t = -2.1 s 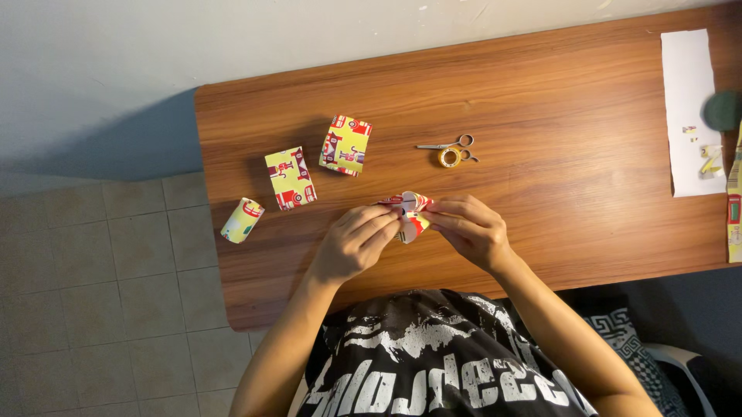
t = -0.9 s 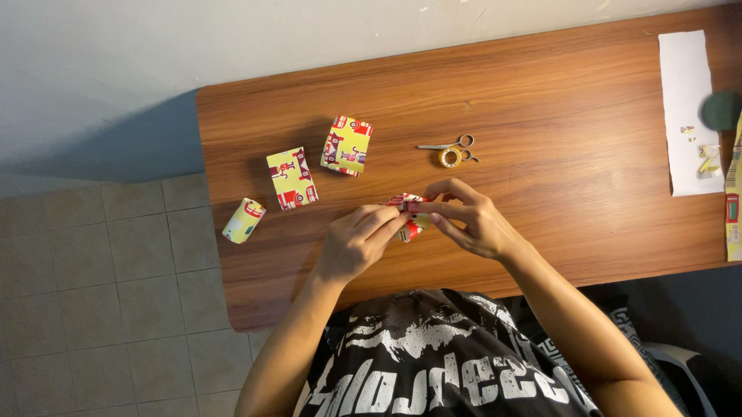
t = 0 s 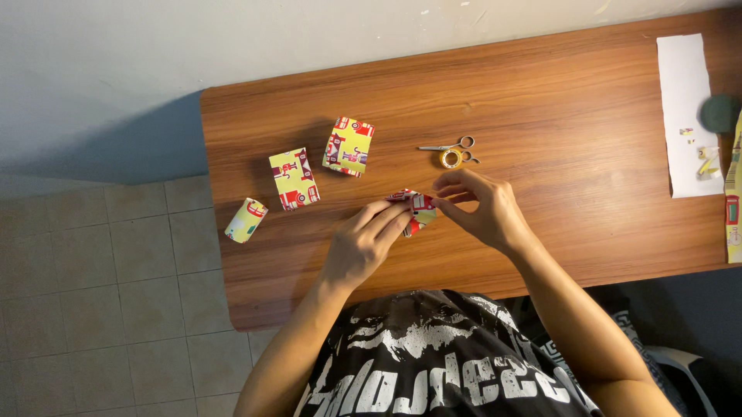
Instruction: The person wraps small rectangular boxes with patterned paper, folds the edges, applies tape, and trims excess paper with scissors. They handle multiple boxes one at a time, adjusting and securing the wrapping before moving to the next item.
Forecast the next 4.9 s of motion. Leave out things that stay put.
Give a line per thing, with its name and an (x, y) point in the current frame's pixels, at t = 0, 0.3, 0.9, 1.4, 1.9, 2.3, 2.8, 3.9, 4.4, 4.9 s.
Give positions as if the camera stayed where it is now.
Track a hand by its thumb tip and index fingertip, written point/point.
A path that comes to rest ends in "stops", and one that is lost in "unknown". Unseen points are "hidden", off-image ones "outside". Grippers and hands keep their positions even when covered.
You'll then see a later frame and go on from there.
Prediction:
long box in yellow patterned wrapping paper: (413, 212) (412, 211) (414, 207) (411, 209) (410, 212) (411, 209) (408, 204) (408, 203) (404, 185) (404, 200)
left hand: (394, 225)/(407, 212) (395, 223)/(407, 209) (393, 226)/(404, 213) (392, 223)/(405, 211) (398, 229)/(407, 216) (400, 224)/(405, 214) (401, 222)/(403, 210) (407, 223)/(404, 218) (363, 209)/(355, 195) (389, 232)/(369, 198)
right hand: (438, 199)/(438, 185) (430, 201)/(429, 193) (427, 178)/(429, 172) (432, 223)/(435, 213) (431, 230)/(430, 214) (427, 228)/(428, 215) (406, 231)/(409, 216) (427, 221)/(433, 212) (432, 178)/(437, 171) (435, 198)/(435, 186)

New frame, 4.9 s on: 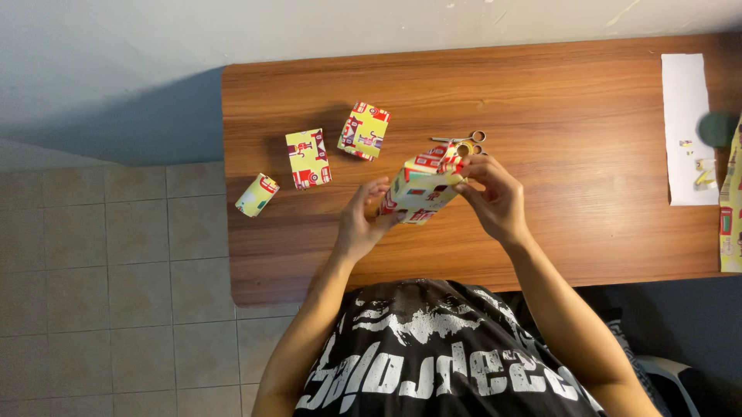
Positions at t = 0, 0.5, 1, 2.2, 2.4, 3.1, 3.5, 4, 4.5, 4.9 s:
long box in yellow patterned wrapping paper: (423, 185) (420, 203) (423, 205) (426, 202) (429, 203) (437, 205) (436, 201) (429, 193) (431, 197) (439, 194)
left hand: (404, 216)/(387, 182) (417, 209)/(416, 194) (420, 201)/(424, 191) (420, 199)/(430, 188) (422, 201)/(435, 188) (425, 208)/(438, 200) (426, 214)/(437, 203) (429, 212)/(429, 204) (433, 209)/(433, 179) (431, 207)/(440, 186)
right hand: (455, 184)/(456, 173) (439, 213)/(436, 192) (440, 202)/(437, 195) (438, 201)/(433, 194) (438, 210)/(442, 187) (436, 214)/(444, 190) (437, 213)/(441, 193) (439, 208)/(440, 193) (428, 213)/(431, 177) (428, 214)/(436, 193)

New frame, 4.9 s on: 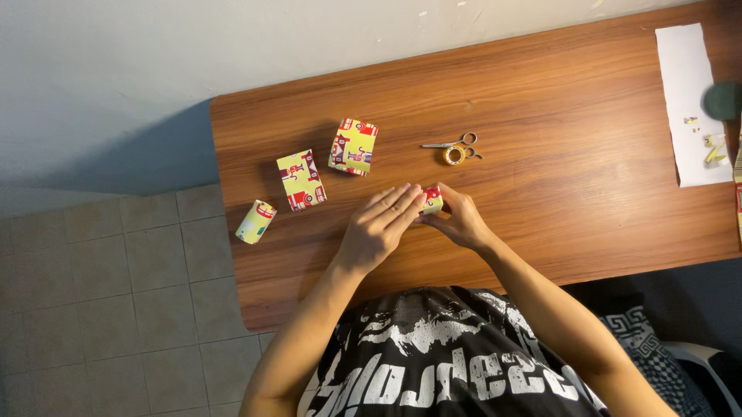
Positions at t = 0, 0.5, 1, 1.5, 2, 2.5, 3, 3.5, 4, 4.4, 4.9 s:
long box in yellow patterned wrapping paper: (423, 202) (417, 217) (408, 217) (407, 219) (405, 219) (403, 218) (405, 215) (405, 217) stops
small yellow tape roll: (454, 154) (454, 154) (454, 154) (454, 154) (454, 154) (454, 154) (454, 154) (451, 146) (417, 177) (397, 201) (401, 205)
left hand: (415, 216)/(420, 195) (380, 197)/(376, 190) (371, 198)/(366, 188) (369, 202)/(367, 193) (362, 202)/(357, 191) (371, 200)/(362, 190) (383, 202)/(376, 188) (392, 215)/(384, 191) (399, 201)/(376, 179) (396, 203)/(396, 192) (398, 206)/(397, 196)
right hand: (416, 221)/(422, 200) (408, 214)/(398, 183) (408, 251)/(403, 206) (407, 247)/(393, 217) (408, 247)/(392, 215) (407, 246)/(391, 215) (406, 247)/(394, 214) (460, 152)/(467, 145) (422, 177)/(428, 167) (408, 210)/(398, 193) (412, 214)/(414, 199)

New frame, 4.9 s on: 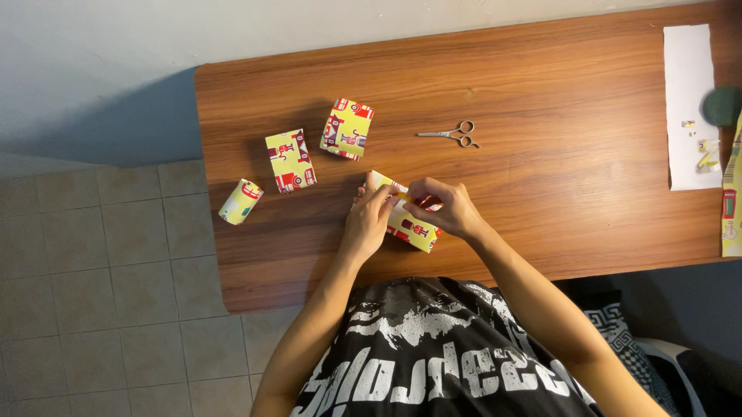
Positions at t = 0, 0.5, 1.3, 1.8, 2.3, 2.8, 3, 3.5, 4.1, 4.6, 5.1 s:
small metal scissors: (452, 134) (452, 134) (452, 134) (452, 134) (452, 134) (452, 134) (452, 134) (455, 139) (448, 178) (430, 193) (442, 180)
left hand: (395, 199)/(395, 188) (395, 198)/(394, 190) (395, 198)/(394, 194) (408, 213)/(391, 184) (410, 200)/(395, 189) (412, 202)/(401, 179) (413, 205)/(401, 177) (411, 205)/(399, 179) (411, 206)/(400, 178) (410, 207)/(402, 179) (408, 208)/(390, 171)
right hand: (410, 207)/(413, 192) (406, 206)/(411, 195) (411, 196)/(408, 193) (401, 197)/(402, 192) (403, 181)/(406, 177) (405, 174)/(408, 170) (404, 174)/(406, 167) (473, 139)/(468, 125) (460, 194)/(453, 173) (447, 208)/(431, 187) (452, 197)/(440, 178)

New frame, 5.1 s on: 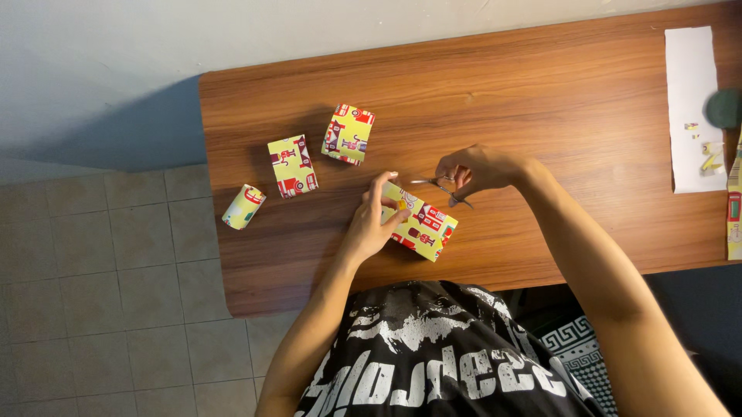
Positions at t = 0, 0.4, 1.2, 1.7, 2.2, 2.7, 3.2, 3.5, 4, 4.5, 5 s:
long box in yellow patterned wrapping paper: (413, 222) (413, 223) (412, 224) (411, 223) (410, 227) (409, 225) (412, 232) (415, 231) (410, 242) (384, 176) (392, 176)
small yellow tape roll: (397, 207) (398, 211) (399, 216) (400, 217) (398, 218) (429, 177) stops
small metal scissors: (442, 185) (414, 194) (443, 163) (437, 163) (428, 164) stops
left hand: (409, 213)/(391, 176) (412, 220)/(384, 176) (415, 227)/(397, 182) (416, 224)/(396, 182) (415, 225)/(385, 179) (387, 219)/(366, 180) (382, 220)/(362, 190) (380, 210)/(368, 193) (399, 211)/(392, 199) (382, 175)/(380, 149) (382, 183)/(389, 171)
right hand: (453, 202)/(441, 183) (420, 206)/(412, 184) (453, 170)/(460, 163) (407, 186)/(403, 176) (424, 173)/(426, 167) (435, 174)/(453, 138) (389, 204)/(371, 150) (401, 207)/(412, 158) (410, 216)/(418, 154) (399, 170)/(420, 98) (402, 186)/(424, 119)

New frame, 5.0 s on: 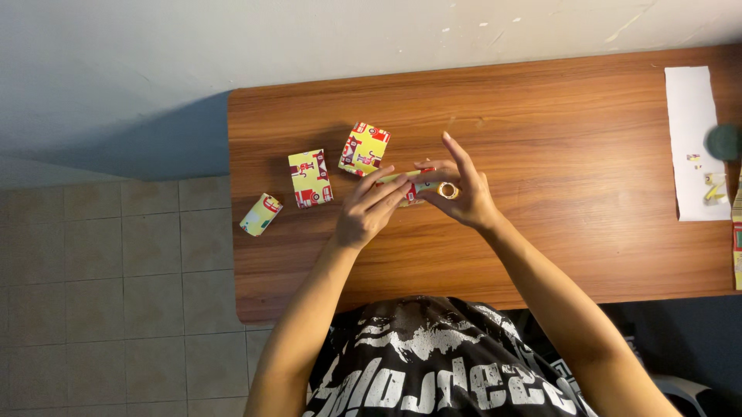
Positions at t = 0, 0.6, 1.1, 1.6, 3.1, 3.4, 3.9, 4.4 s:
long box in yellow patterned wrapping paper: (410, 188) (415, 187) (411, 184) (429, 221) (431, 227) stops
left hand: (400, 194)/(408, 182) (413, 197)/(405, 190) (413, 191)/(410, 172) (402, 192)/(397, 185) (399, 196)/(397, 190) stops
right hand: (420, 197)/(446, 134) (419, 192)/(450, 124) (422, 194)/(448, 131) (412, 204)/(430, 166) (410, 197)/(411, 198) (410, 197)/(413, 194) (402, 199)/(412, 195) (403, 200)/(414, 194)

